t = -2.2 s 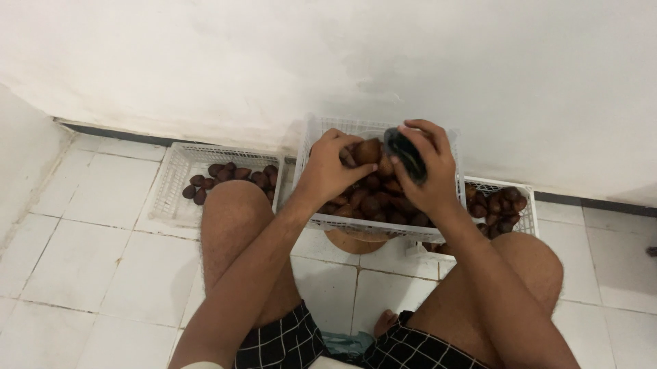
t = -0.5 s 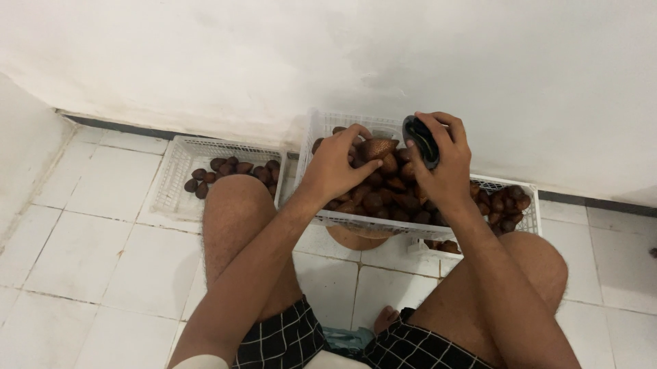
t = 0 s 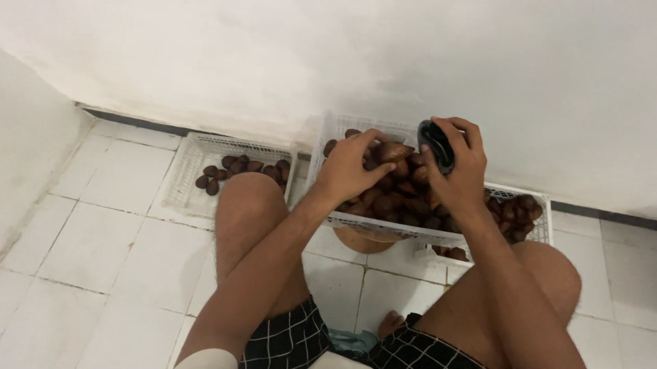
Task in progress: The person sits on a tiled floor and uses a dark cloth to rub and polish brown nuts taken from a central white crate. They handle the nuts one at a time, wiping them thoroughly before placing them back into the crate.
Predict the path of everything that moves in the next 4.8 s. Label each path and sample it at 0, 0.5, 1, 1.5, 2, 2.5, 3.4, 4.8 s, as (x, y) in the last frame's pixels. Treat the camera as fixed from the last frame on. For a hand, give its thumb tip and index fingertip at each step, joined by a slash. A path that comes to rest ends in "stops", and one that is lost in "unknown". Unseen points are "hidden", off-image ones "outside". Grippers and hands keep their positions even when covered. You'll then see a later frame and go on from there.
dark oval scrubbing brush: (436, 147) (436, 146) (434, 147) (421, 149) (431, 147) (432, 147) (428, 150) (428, 150)
right hand: (426, 144)/(433, 116) (427, 143)/(433, 116) (425, 144)/(431, 117) (417, 147)/(417, 123) (425, 144)/(430, 118) (425, 144)/(431, 117) (419, 148)/(423, 121) (419, 149)/(424, 122)

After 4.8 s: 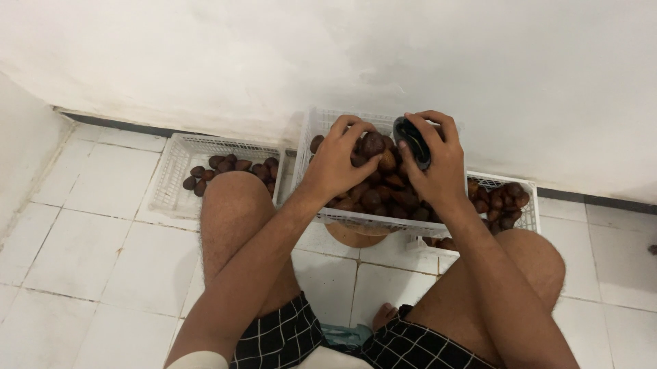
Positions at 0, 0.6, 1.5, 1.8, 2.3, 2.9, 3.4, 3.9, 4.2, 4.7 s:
right hand: (404, 141)/(406, 114) (404, 141)/(406, 114) (409, 134)/(408, 115) (406, 136)/(406, 116) (403, 139)/(401, 119) stops

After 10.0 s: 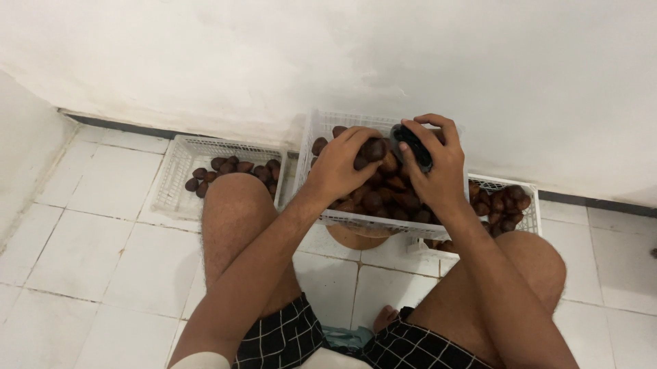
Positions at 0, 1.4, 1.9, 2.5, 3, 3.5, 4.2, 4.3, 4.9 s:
dark oval scrubbing brush: (412, 148) (411, 142) (404, 143) (434, 139) (435, 139) (413, 148) (411, 156) (412, 149) (419, 145)
brown pointed salak fruit: (373, 150) (371, 142) (376, 124) (380, 139) (384, 141) (378, 139) (372, 147) (373, 146) (375, 143)
left hand: (379, 162)/(382, 133) (377, 153)/(369, 130) (378, 121)/(373, 122) (383, 146)/(379, 125) (387, 159)/(377, 126) (391, 160)/(382, 124) (379, 161)/(383, 130) stops
right hand: (404, 140)/(402, 118) (404, 134)/(406, 112) (392, 140)/(406, 109) (429, 130)/(436, 107) (430, 128)/(437, 106) (406, 140)/(409, 117) (396, 155)/(398, 130) (403, 142)/(406, 118) (412, 138)/(413, 116)

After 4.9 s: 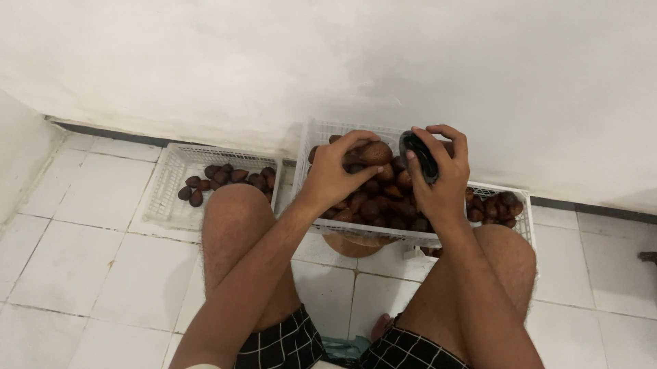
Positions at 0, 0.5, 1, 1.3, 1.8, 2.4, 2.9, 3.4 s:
dark oval scrubbing brush: (419, 157) (417, 158) (418, 157) (418, 157) (418, 157) (429, 151) (434, 151) (414, 158)
right hand: (412, 149)/(413, 128) (410, 151)/(411, 129) (410, 150)/(412, 129) (411, 150)/(412, 129) (410, 150)/(413, 128) (424, 143)/(427, 123) (430, 142)/(434, 121) (406, 152)/(408, 132)

